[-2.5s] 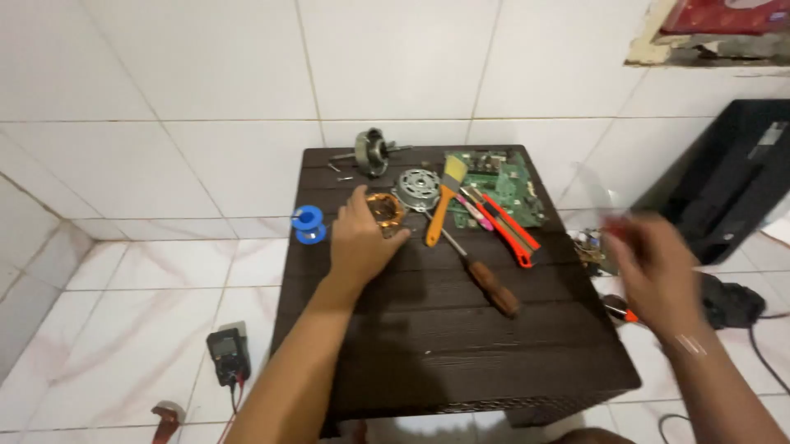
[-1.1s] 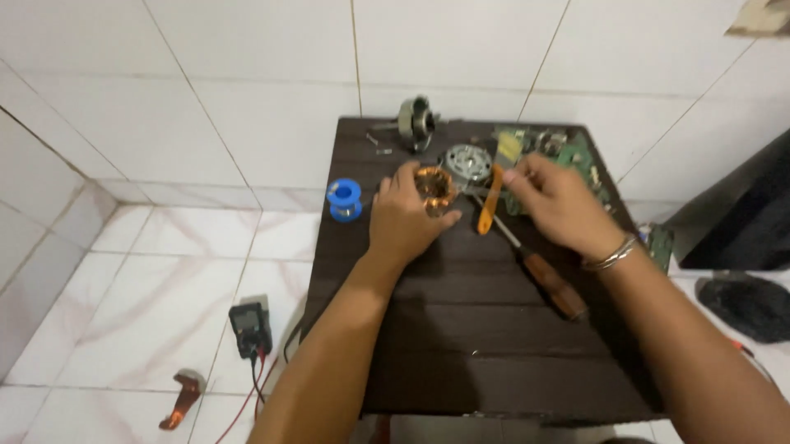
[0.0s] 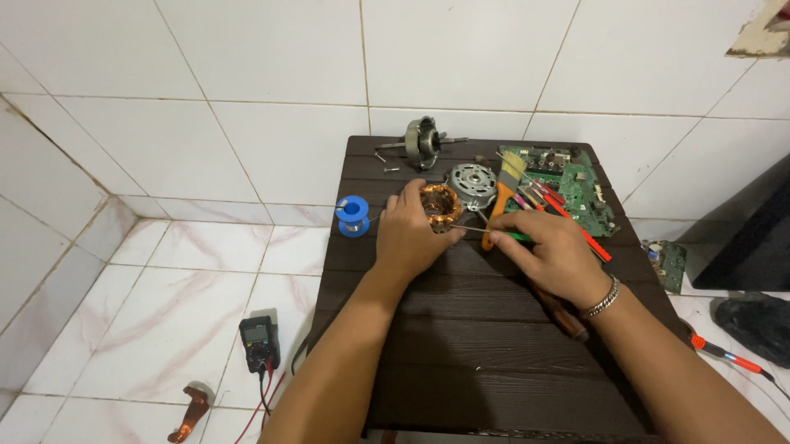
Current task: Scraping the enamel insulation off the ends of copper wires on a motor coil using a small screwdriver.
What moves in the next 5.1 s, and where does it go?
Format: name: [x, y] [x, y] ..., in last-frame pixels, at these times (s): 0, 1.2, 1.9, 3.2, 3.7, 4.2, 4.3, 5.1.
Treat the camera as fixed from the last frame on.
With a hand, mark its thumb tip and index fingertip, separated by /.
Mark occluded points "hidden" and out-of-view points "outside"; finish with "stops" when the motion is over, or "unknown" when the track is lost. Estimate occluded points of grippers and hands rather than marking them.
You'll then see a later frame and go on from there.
small green-handled screwdriver: [506, 234] [488, 232] [471, 198] [449, 186] [513, 203] [503, 223] [505, 220] [520, 215]
left hand: [461, 234]/[424, 184] [458, 236]/[425, 185] [458, 238]/[425, 186] [465, 241]/[433, 188] [466, 246]/[434, 190] [466, 242]/[437, 186] [467, 243]/[437, 185] [471, 220]/[433, 167]
right hand: [495, 236]/[493, 226] [490, 236]/[492, 228] [468, 191]/[480, 202] [439, 187]/[444, 177] [495, 210]/[503, 210] [504, 224]/[510, 220] [510, 221]/[516, 216] [560, 177]/[558, 177]

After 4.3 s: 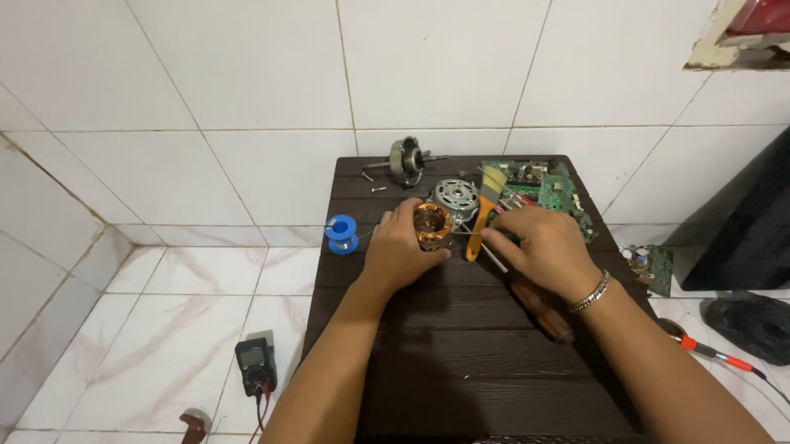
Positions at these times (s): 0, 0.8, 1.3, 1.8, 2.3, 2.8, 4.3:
copper-wound motor coil: [431, 223] [423, 208] [426, 209] [429, 215] [442, 231] stops
red utility knife: [541, 236] [541, 236] [543, 213] [520, 205] [553, 233] [548, 229] [545, 231]
left hand: [452, 257]/[421, 204] [454, 235]/[414, 187] [444, 223]/[414, 179] [454, 236]/[415, 188] [454, 253]/[439, 197] [444, 259]/[440, 203] [445, 258]/[447, 206]
right hand: [489, 234]/[495, 230] [535, 191]/[534, 191] [523, 224]/[531, 208] [495, 216]/[490, 194] [485, 229]/[488, 226] [482, 235]/[492, 241] [476, 242]/[488, 247]

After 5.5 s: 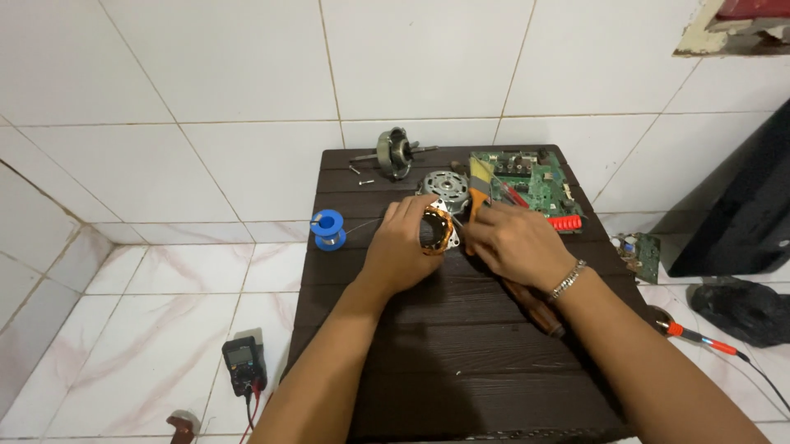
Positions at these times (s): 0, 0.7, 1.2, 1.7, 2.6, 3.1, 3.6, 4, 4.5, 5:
red utility knife: [543, 223] [546, 220] [548, 218] [558, 231] [554, 229] [552, 228] [548, 216] [548, 218] stops
left hand: [436, 251]/[437, 200] [436, 256]/[443, 202] [435, 253]/[446, 201] [436, 254]/[442, 199] [437, 263]/[447, 200] [438, 260]/[450, 204] stops
right hand: [472, 236]/[480, 239] [475, 233]/[480, 233] [477, 234]/[480, 231] [472, 252]/[477, 236] [476, 258]/[481, 246] [478, 239]/[474, 233] [476, 237]/[482, 237] [477, 235]/[480, 235] [477, 242]/[480, 241] [476, 247]/[485, 247]

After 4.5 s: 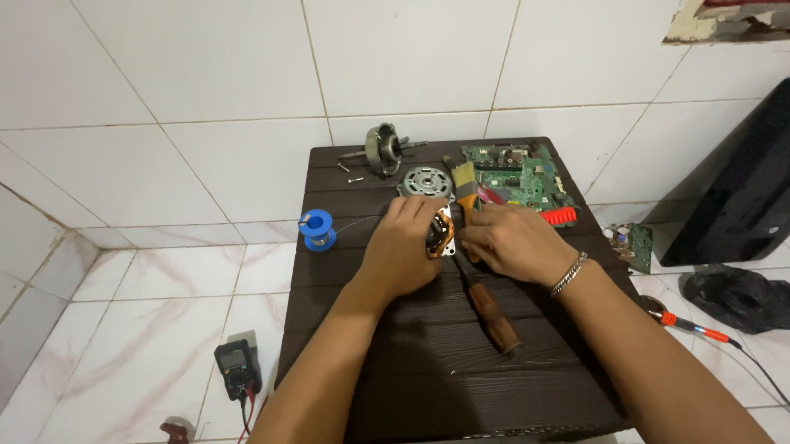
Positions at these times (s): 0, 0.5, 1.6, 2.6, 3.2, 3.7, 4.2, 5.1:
red utility knife: [541, 218] [542, 217] [549, 233] [548, 231] [547, 236] [548, 244] [549, 245] [544, 229]

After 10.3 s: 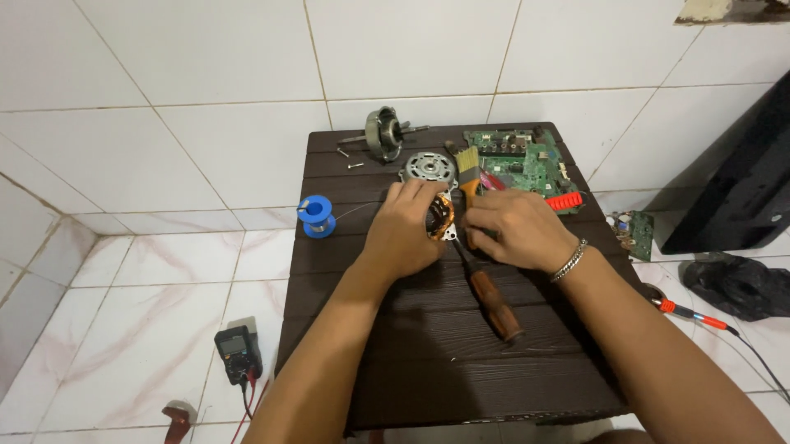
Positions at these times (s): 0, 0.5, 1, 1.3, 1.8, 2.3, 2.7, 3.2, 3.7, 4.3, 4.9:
red utility knife: [546, 203] [544, 205] [542, 204] [544, 207] [542, 208] [540, 207] [544, 208] [545, 211] [544, 211] [557, 210] [551, 221]
right hand: [474, 230]/[468, 222] [469, 230]/[467, 222] [467, 233]/[463, 225] [468, 228]/[466, 221] [468, 230]/[466, 223] [468, 230]/[464, 222] [470, 231]/[467, 222] [469, 229]/[469, 222] [467, 232]/[466, 225] [478, 220]/[482, 212] [470, 228]/[474, 226]

